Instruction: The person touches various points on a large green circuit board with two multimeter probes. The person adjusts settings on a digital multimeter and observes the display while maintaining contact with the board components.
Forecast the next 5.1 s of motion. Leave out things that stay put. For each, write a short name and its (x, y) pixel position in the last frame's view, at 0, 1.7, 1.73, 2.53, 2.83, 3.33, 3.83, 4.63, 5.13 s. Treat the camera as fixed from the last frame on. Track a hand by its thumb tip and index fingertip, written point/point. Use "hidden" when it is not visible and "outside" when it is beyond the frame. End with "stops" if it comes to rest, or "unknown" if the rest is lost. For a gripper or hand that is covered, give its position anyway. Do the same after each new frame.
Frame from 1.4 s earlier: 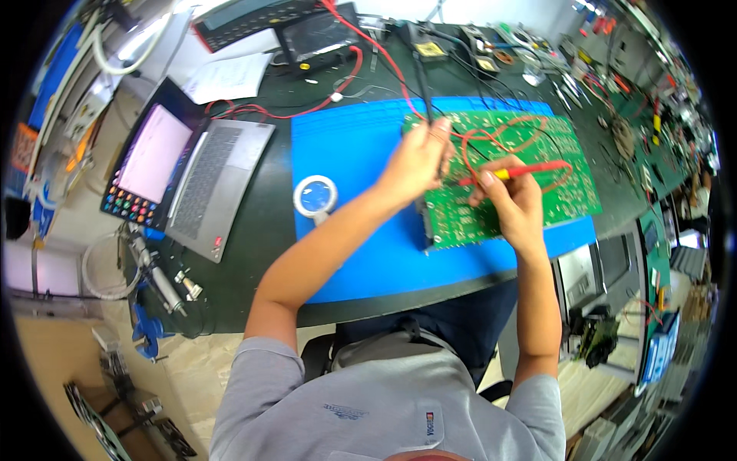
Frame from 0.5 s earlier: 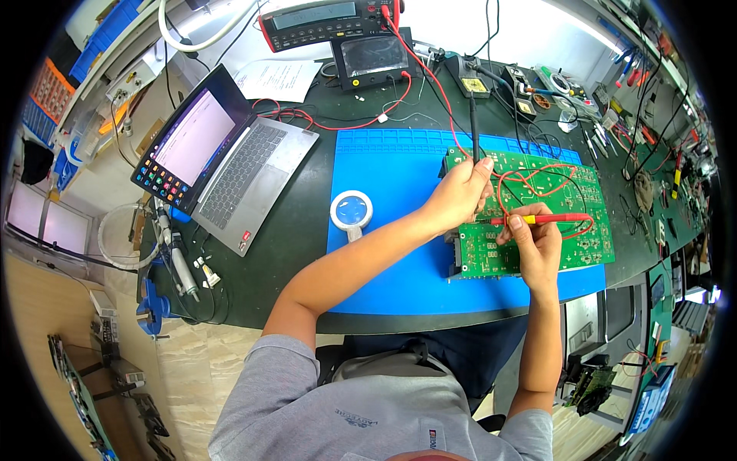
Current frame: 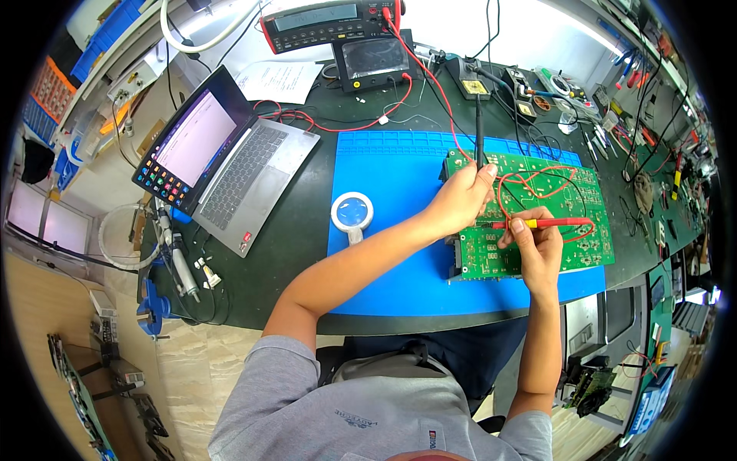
black multimeter probe: (480, 157) (475, 155) (475, 158) (483, 157) (489, 143) (545, 218) (533, 215) (552, 207) (481, 155)
red multimeter probe with yellow band: (538, 222) (541, 224) (542, 224) (544, 226) (555, 222) (558, 232) (550, 229) (556, 225) (570, 204)
left hand: (494, 166)/(490, 189) (488, 167)/(486, 181) (488, 168)/(486, 181) (493, 173)/(488, 189) (499, 173)/(488, 179) (506, 215)/(490, 199) (288, 39)/(268, 43) (525, 238)/(518, 216) (500, 183)/(500, 181)
right hand: (517, 220)/(516, 220) (521, 219)/(522, 219) (521, 219)/(521, 220) (524, 220)/(524, 223) (544, 209)/(533, 204) (550, 213)/(533, 212) (540, 209)/(523, 211) (551, 204)/(537, 194) (575, 194)/(555, 189)

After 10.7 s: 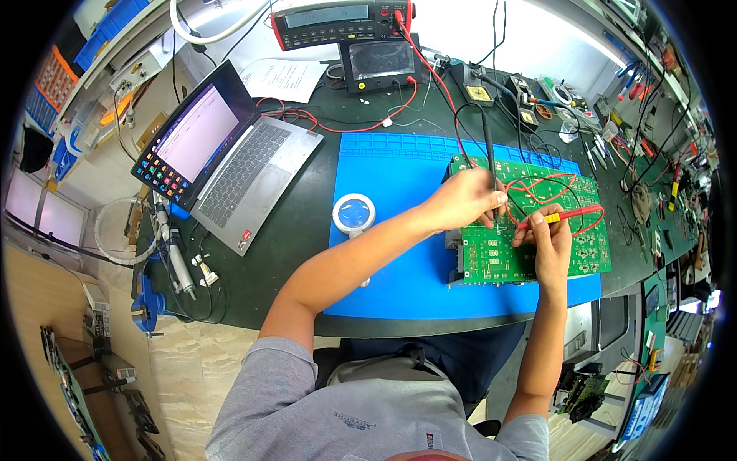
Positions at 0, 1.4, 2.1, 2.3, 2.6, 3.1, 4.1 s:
black multimeter probe: (491, 166) (498, 172) (546, 219) (548, 217) stops
left hand: (504, 194)/(502, 197) (510, 198)/(509, 200) (503, 163)/(496, 154) (335, 42)/(333, 43) (300, 38)/(278, 41) (295, 38)/(286, 35) (298, 40)/(284, 37)

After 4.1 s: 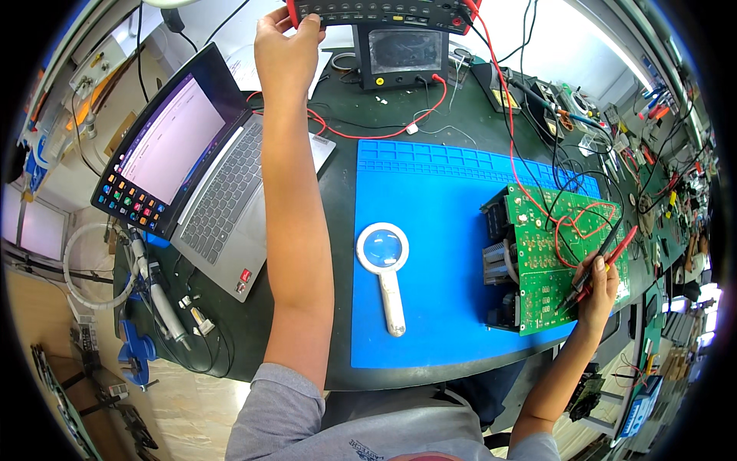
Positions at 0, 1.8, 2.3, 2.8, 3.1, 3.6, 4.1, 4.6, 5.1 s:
left hand: (318, 15)/(294, 11) (306, 25)/(292, 14) (310, 23)/(293, 13) (322, 19)/(294, 10) (324, 18)/(293, 10) (322, 18)/(294, 10) (323, 18)/(294, 10) (322, 19)/(294, 10) (309, 23)/(293, 13)

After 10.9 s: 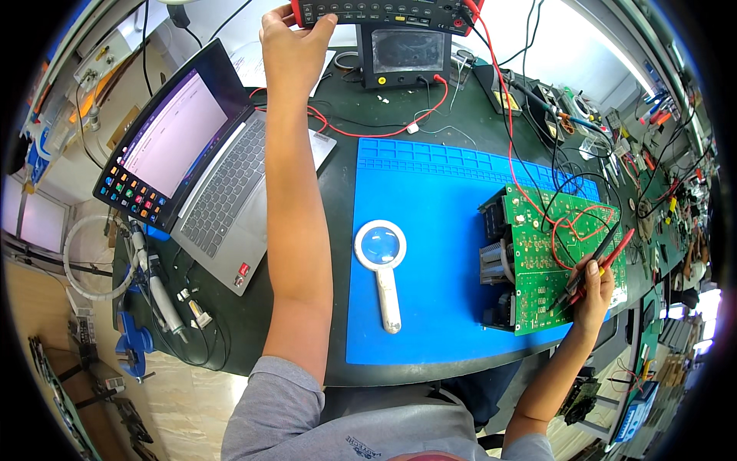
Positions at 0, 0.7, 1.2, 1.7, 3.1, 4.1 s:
left hand: (339, 18)/(294, 12) (338, 16)/(290, 12) (340, 17)/(290, 12) (339, 17)/(290, 13) (338, 15)/(292, 11) (325, 7)/(296, 10)

